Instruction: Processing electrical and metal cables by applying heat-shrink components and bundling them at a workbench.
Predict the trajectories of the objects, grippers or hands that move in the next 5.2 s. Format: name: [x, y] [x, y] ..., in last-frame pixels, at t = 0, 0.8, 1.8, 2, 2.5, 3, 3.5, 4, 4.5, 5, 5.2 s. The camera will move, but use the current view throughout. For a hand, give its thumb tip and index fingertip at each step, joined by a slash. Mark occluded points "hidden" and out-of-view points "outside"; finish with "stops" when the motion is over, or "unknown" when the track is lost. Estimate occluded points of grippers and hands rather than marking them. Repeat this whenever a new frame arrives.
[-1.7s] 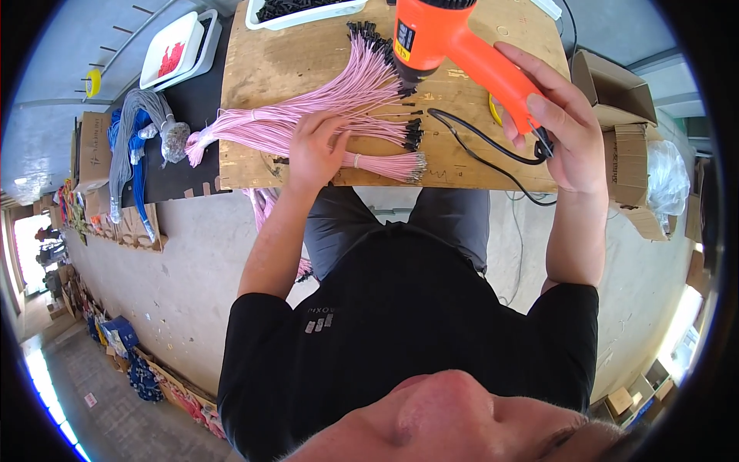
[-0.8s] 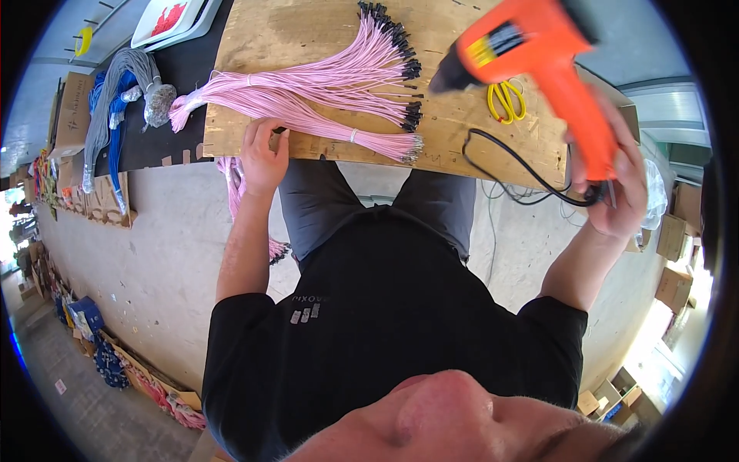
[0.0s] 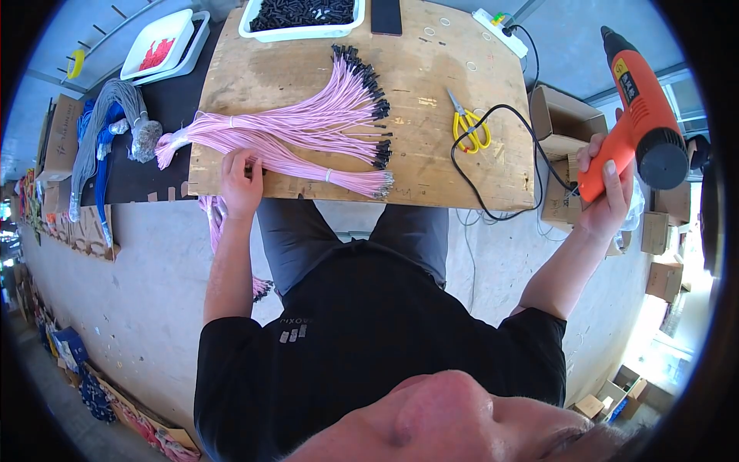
orange heat gun: [635, 121] [439, 20] [482, 58] stops
pink cable bundle with black tips: [283, 133] [283, 133] [288, 136] [283, 129] [279, 128] [285, 106] [291, 136] [289, 146] [281, 158] stops
left hand: [257, 161]/[253, 153] [257, 177]/[256, 150] [282, 116]/[286, 99] [279, 110]/[279, 102] [280, 128]/[287, 114] [310, 100]/[308, 95] [338, 137]/[326, 130] [303, 152]/[308, 144] [308, 177]/[303, 154] [307, 173]/[303, 154] [306, 169]/[306, 152]
right hand: [607, 161]/[607, 122] [450, 49]/[459, 32] [474, 166]/[476, 149] [468, 170]/[468, 156] [466, 172]/[467, 160] [464, 172]/[464, 166] stops

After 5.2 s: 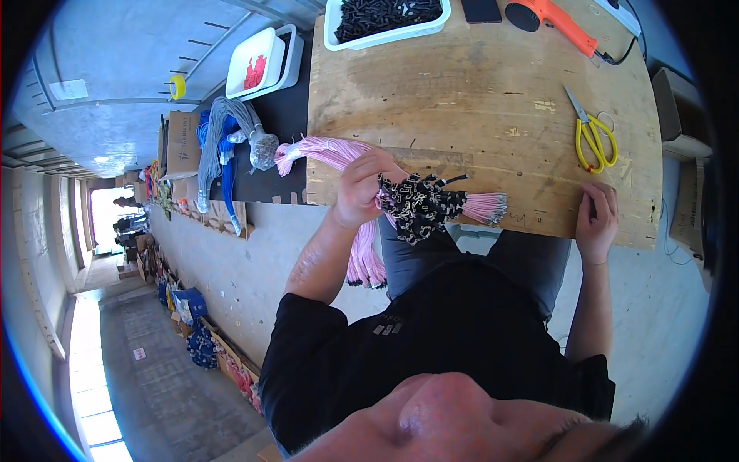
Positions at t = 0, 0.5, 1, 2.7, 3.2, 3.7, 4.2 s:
pink cable bundle with black tips: [383, 187] [387, 185] [378, 185] [370, 189] [352, 176] [352, 166] [358, 165]
left hand: [407, 196]/[403, 181] [396, 189]/[393, 170] [343, 175]/[375, 166] [354, 182]/[348, 177] [349, 152]/[355, 147] [340, 130]/[338, 135] [341, 134]/[343, 135]

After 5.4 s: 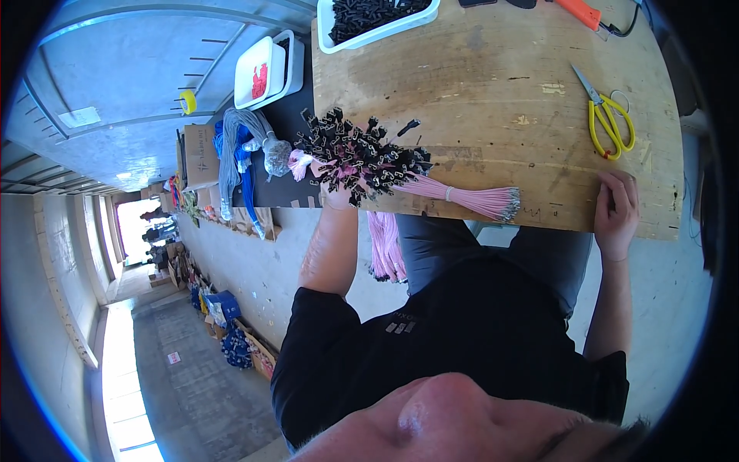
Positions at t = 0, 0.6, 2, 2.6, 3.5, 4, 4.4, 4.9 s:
pink cable bundle with black tips: [369, 164] [375, 158] [392, 149] [397, 154] [399, 161] [393, 157] stops
left hand: [347, 138]/[343, 133] [322, 139]/[343, 113] [399, 139]/[387, 125] [409, 141]/[402, 130] [414, 152]/[404, 135] [388, 144]/[383, 134] stops
right hand: [608, 186]/[604, 175] [610, 188]/[607, 178] [610, 187]/[607, 177] [610, 187]/[607, 177] [616, 175]/[614, 160] [542, 324]/[538, 314] outside outside

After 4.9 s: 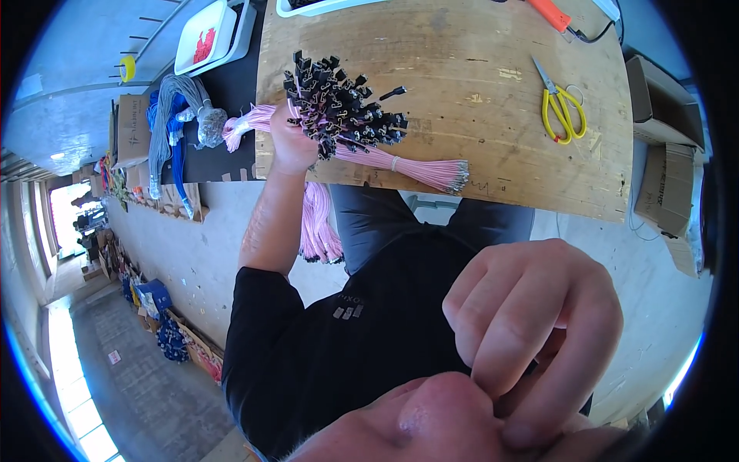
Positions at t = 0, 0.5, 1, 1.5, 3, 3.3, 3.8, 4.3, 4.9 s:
pink cable bundle with black tips: [337, 125] [337, 126] [336, 130] [336, 130] [322, 144] [323, 145] [325, 149] [323, 152] [321, 154]
yellow-handled scissors: [559, 103] [559, 103] [555, 100] [563, 118] [436, 161] [437, 158] [427, 165] [428, 168] [423, 181]
left hand: [333, 113]/[328, 97] [333, 112]/[329, 98] [344, 114]/[336, 97] [356, 147]/[352, 123] [328, 188]/[340, 151] [331, 185]/[338, 157] [336, 173]/[335, 156] [332, 162]/[338, 151] [338, 172]/[336, 156]
right hand: [530, 447]/[514, 440] [562, 136]/[566, 112] [558, 122]/[567, 110] [552, 139]/[549, 115] [445, 179]/[445, 145] [447, 178]/[447, 142] [444, 182]/[439, 148] [445, 187]/[441, 154] [437, 200]/[433, 170]

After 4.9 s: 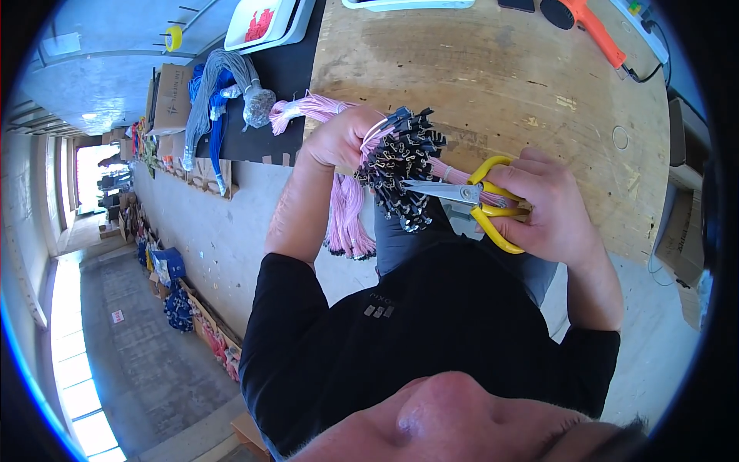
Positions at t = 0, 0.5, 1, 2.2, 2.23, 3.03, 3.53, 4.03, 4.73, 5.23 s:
pink cable bundle with black tips: [379, 152] [377, 150] [375, 147] [374, 148] [374, 148] [383, 150] [388, 160] [396, 168] [394, 158] [403, 135]
yellow-handled scissors: [479, 196] [475, 192] [473, 184] [476, 195] [475, 195] [592, 158] stops
left hand: [394, 174]/[393, 157] [393, 171]/[393, 155] [392, 167]/[394, 149] [388, 153]/[390, 141] [387, 150]/[389, 139] [393, 159]/[394, 142] [402, 178]/[396, 151] [410, 172]/[409, 154] [413, 170]/[408, 147] [457, 144]/[453, 108]
right hand: [490, 218]/[491, 188] [486, 210]/[490, 181] [480, 203]/[487, 171] [479, 213]/[491, 183] [480, 214]/[491, 183] [593, 177]/[603, 159] [600, 174]/[610, 161] stops

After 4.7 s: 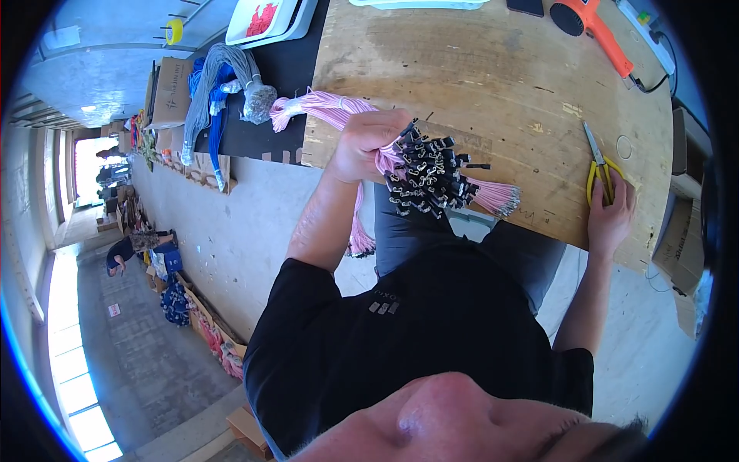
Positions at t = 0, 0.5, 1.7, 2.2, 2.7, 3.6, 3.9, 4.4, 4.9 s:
pink cable bundle with black tips: [398, 159] [404, 138] [262, 197] [196, 312] [237, 254] [293, 233] stops
grey cable bundle: [218, 64] [218, 64] [218, 64] [218, 64] [218, 64] [218, 64] [161, 124] [158, 136] [253, 116]
left hand: [418, 174]/[414, 150] [463, 148]/[460, 111] [164, 152]/[177, 134] [126, 310]/[129, 286] [239, 231]/[244, 229] [275, 73]/[255, 87] [252, 95]/[239, 100] [234, 91]/[223, 87] [441, 162]/[441, 144]
right hand: [601, 181]/[612, 169] [602, 178]/[612, 167] [605, 170]/[616, 161] [609, 162]/[619, 155] [616, 164]/[625, 155] [613, 171]/[622, 165] [602, 163]/[610, 153] [605, 174]/[615, 166] [584, 149]/[595, 129]

